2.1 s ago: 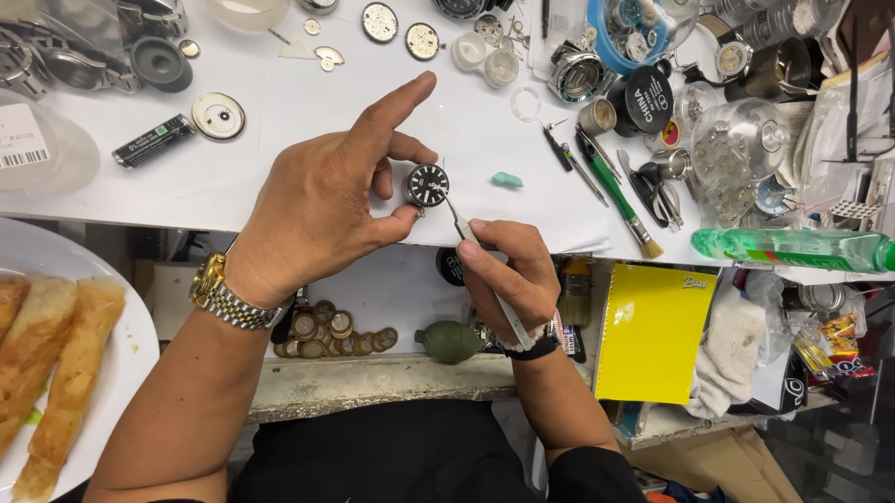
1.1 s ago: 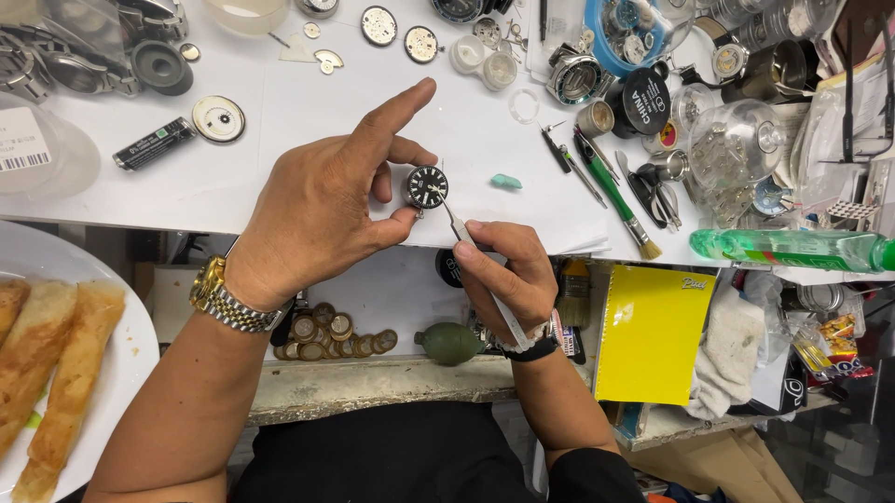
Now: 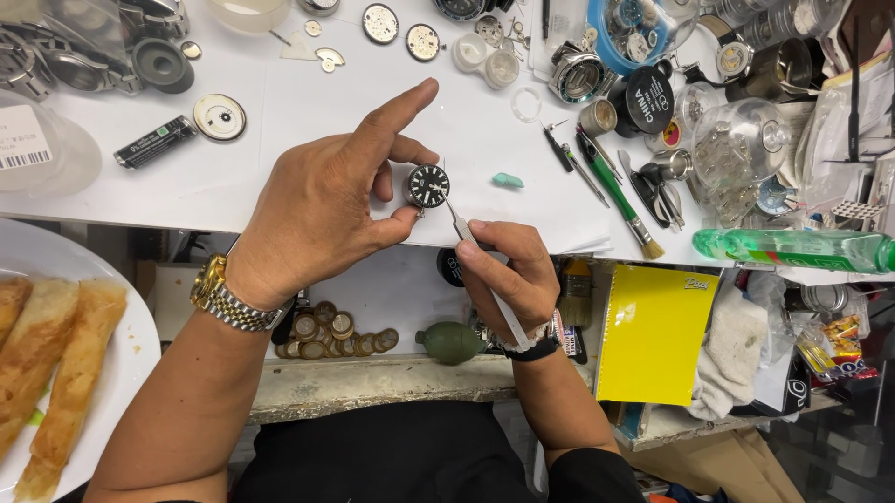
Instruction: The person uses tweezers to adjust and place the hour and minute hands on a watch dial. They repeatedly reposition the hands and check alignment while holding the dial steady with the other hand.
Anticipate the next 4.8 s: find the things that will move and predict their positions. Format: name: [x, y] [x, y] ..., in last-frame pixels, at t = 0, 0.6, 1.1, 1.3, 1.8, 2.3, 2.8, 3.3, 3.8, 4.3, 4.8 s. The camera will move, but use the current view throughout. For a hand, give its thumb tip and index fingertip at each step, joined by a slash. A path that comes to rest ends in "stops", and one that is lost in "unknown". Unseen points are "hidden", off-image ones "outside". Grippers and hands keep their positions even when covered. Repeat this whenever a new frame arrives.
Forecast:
steel tweezers: [485, 272] [524, 270] [487, 282] [485, 282] stops
left hand: [406, 207]/[428, 94] [437, 233]/[431, 96] [449, 236]/[432, 107] [442, 234]/[422, 103] [434, 225]/[429, 109] [439, 228]/[438, 120] [438, 227]/[432, 112] [438, 231]/[423, 103] [437, 233]/[432, 110] [443, 222]/[439, 205] [442, 221]/[429, 165]
right hand: [464, 250]/[464, 250] [502, 255]/[524, 240] [461, 259]/[473, 241] [462, 261]/[470, 246] [459, 261]/[466, 246] [461, 261]/[464, 247] [460, 261]/[465, 247] [460, 261]/[465, 247] [460, 258]/[464, 247] [460, 251]/[461, 247] [459, 259]/[463, 246]

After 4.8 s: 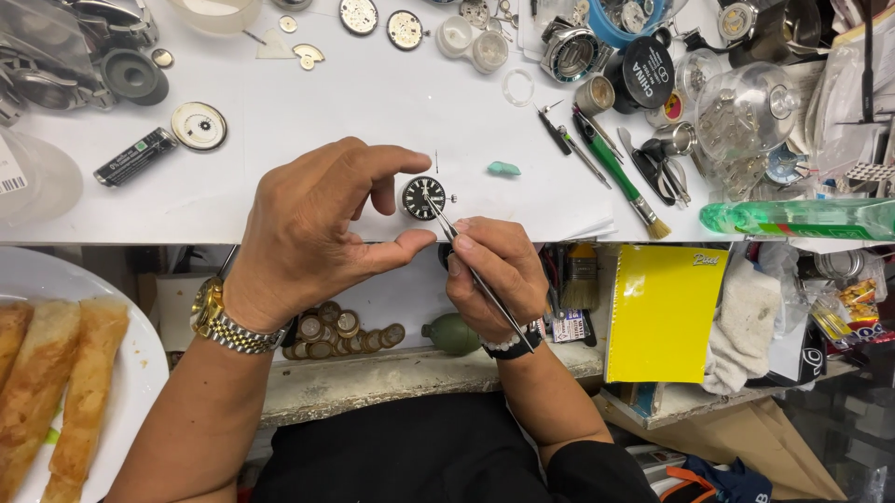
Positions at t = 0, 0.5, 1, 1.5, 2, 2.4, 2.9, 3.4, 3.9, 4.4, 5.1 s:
left hand: [437, 219]/[418, 163] [437, 230]/[394, 231] [436, 230]/[429, 217] [432, 221]/[424, 213] [433, 219]/[421, 216] [438, 246]/[435, 183] [441, 225]/[401, 147] [415, 215]/[415, 139] [406, 215]/[419, 136] [407, 216]/[421, 136] [414, 212]/[429, 209]

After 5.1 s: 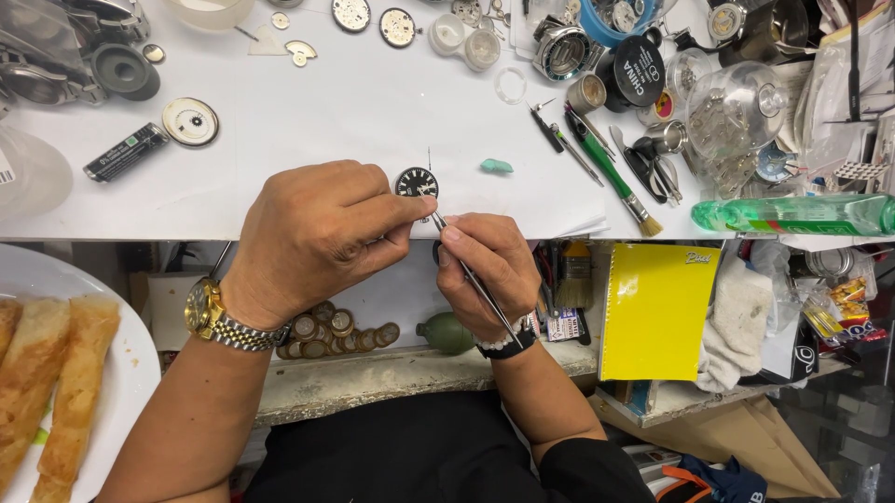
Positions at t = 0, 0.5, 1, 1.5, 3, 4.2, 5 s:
black watch dial with movement: [417, 186] [417, 186] [417, 186] [416, 191] [412, 197] [393, 165] [389, 161]
steel tweezers: [473, 274] [471, 274] [665, 287] [558, 183] [558, 183] [558, 183] [566, 178]
teal cleaning putty: [495, 166] [495, 166] [495, 166] [495, 166] [418, 209] [507, 181] [510, 185]
left hand: [408, 209]/[422, 205] [405, 205]/[418, 210] [414, 220]/[408, 141] [417, 217]/[406, 130] [413, 222]/[391, 104] [389, 187]/[371, 67] [380, 182]/[374, 67]
right hand: [448, 246]/[448, 234] [447, 245]/[447, 237] [672, 253]/[613, 242] [501, 174]/[511, 148] [434, 209]/[423, 205] [511, 188]/[520, 181] [576, 205]/[590, 183]

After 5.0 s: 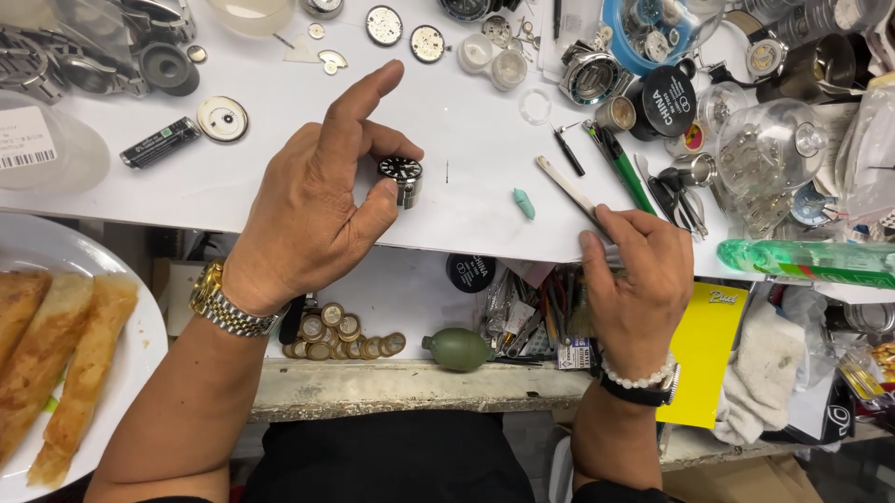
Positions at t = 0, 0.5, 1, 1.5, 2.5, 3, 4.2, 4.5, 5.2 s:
black watch dial with movement: [400, 169] [401, 171] [412, 195] [412, 197] stops
steel tweezers: [580, 201] [652, 210] [517, 260] [495, 263] [488, 275] [478, 292] stops
left hand: [388, 188]/[390, 76] [395, 192]/[388, 73] [424, 216]/[390, 95] [416, 219]/[398, 100] [432, 227]/[399, 104] [434, 229]/[401, 103] [429, 223]/[398, 102] stops
right hand: [589, 230]/[606, 209] [644, 226]/[675, 197] [491, 248]/[502, 229] [477, 250]/[484, 234] [477, 261]/[480, 258] [468, 271]/[466, 270] [464, 273]/[458, 269] stops

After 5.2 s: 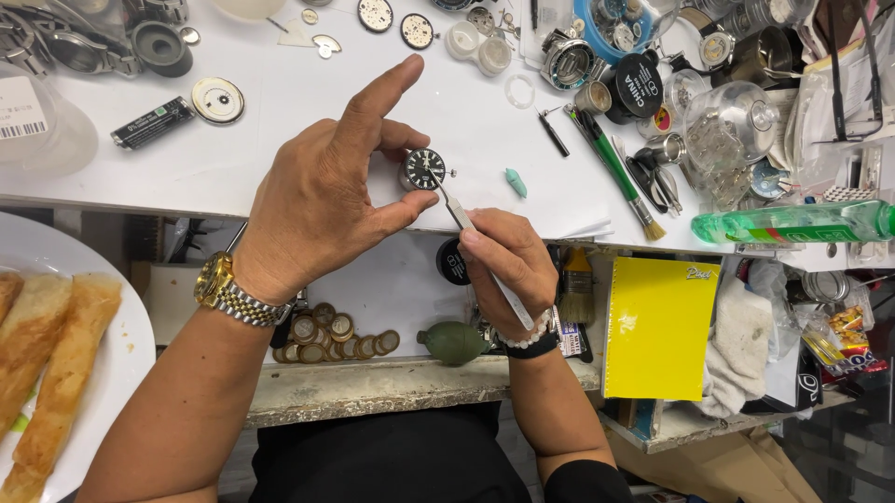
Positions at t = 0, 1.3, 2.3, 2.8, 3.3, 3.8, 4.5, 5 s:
steel tweezers: [487, 254] [836, 346] [472, 257] [466, 255] [466, 256] [480, 261] [480, 208] [456, 205]
right hand: [467, 246]/[466, 236] [758, 303]/[729, 260] [456, 234]/[457, 216] [450, 233]/[450, 215] [452, 231]/[447, 214] [457, 237]/[469, 215] [481, 216]/[476, 181] [462, 203]/[441, 183]

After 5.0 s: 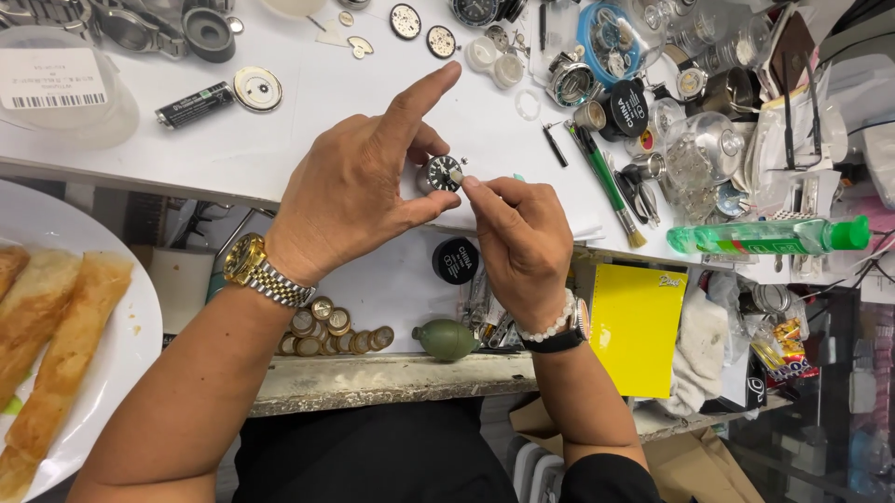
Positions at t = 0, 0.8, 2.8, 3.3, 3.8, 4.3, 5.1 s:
steel tweezers: [480, 201] [477, 201] hidden hidden hidden [515, 267] [539, 232]
left hand: [449, 202]/[449, 75] [448, 205]/[448, 77] [451, 204]/[462, 79] [453, 206]/[461, 80] [449, 205]/[461, 79] [451, 205]/[464, 86] [452, 200]/[476, 110]

